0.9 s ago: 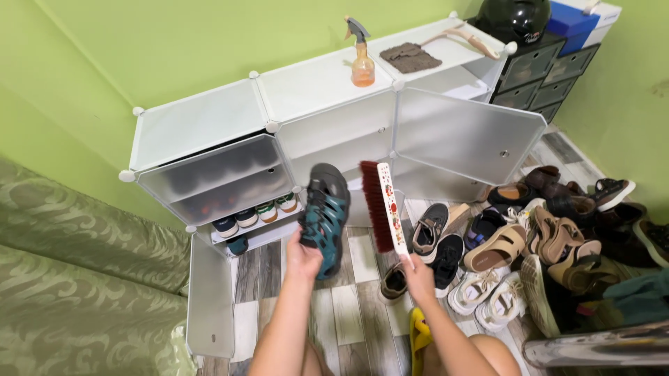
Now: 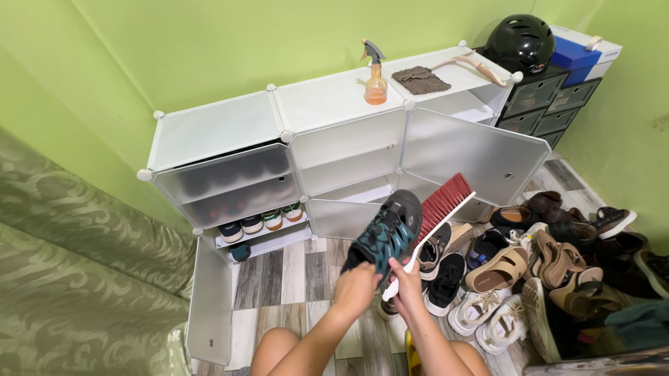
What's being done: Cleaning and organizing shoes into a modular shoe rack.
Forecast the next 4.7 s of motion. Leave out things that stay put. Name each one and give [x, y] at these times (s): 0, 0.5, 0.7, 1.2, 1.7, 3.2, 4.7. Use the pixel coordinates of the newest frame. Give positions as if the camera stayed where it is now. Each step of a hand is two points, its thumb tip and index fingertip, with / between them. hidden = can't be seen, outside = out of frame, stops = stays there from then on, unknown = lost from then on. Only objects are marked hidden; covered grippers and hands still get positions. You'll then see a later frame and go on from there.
teal and black hiking sandal: [385, 236] [335, 229] [341, 228] [330, 232] [327, 243] [284, 288] hidden
white hand brush with red bristles: [436, 221] [373, 234] [399, 215] [377, 243] [399, 233] [321, 299] [309, 263]
left hand: [381, 279]/[371, 279] [327, 217]/[327, 229] [331, 223]/[326, 235] [331, 245]/[320, 249] [318, 236]/[312, 245] [291, 308]/[289, 289] [266, 243]/[265, 237]
right hand: [392, 260]/[403, 259] [407, 282]/[407, 283] [422, 268]/[420, 272] [420, 283]/[425, 294] [425, 268]/[433, 278] [340, 326]/[345, 338] [323, 286]/[326, 294]

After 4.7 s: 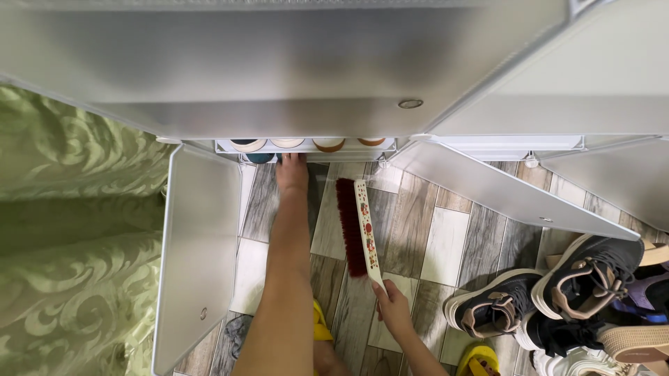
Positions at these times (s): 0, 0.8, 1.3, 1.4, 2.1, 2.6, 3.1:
white hand brush with red bristles: [361, 232] [434, 327] outside outside outside outside outside
gray boat shoe with white sole: [587, 275] [587, 275] [587, 275] [587, 275] [587, 275] [550, 289] [550, 302]
left hand: [301, 163]/[302, 151] [386, 302]/[369, 270] [544, 365]/[539, 333] outside/[565, 354] [512, 348]/[518, 347] [509, 328]/[522, 308] [523, 339]/[528, 322]
right hand: [375, 283]/[373, 291] outside outside outside outside outside outside

